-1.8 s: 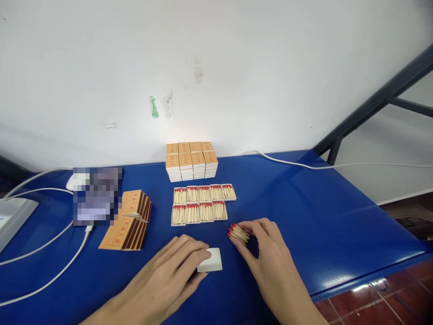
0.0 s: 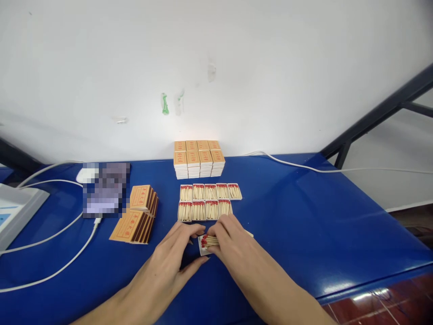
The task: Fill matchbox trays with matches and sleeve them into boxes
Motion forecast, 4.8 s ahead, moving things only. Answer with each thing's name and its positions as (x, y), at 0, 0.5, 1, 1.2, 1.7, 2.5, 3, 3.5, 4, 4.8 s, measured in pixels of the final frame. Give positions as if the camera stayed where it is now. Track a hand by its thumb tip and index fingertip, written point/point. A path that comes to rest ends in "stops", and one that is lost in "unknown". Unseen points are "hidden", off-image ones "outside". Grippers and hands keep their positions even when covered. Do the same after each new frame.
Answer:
right hand: (220, 250)/(209, 258) (219, 249)/(206, 252) (208, 250)/(206, 256) (207, 248)/(207, 255) (210, 246)/(205, 255) (206, 252)/(200, 256) (221, 244)/(211, 242) (252, 239)/(251, 229) (251, 234)/(244, 234) (230, 237)/(222, 237)

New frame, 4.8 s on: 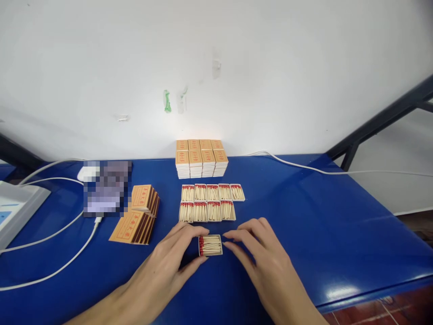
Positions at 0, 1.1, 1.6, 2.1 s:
white matchbox tray: (210, 246) (212, 246) (219, 245) (218, 250)
bundle of red-tipped matches: (210, 246) (212, 246) (219, 245) (218, 250)
right hand: (233, 239)/(225, 239) (215, 259)/(216, 234) (219, 258)/(225, 229) (217, 264)/(213, 240)

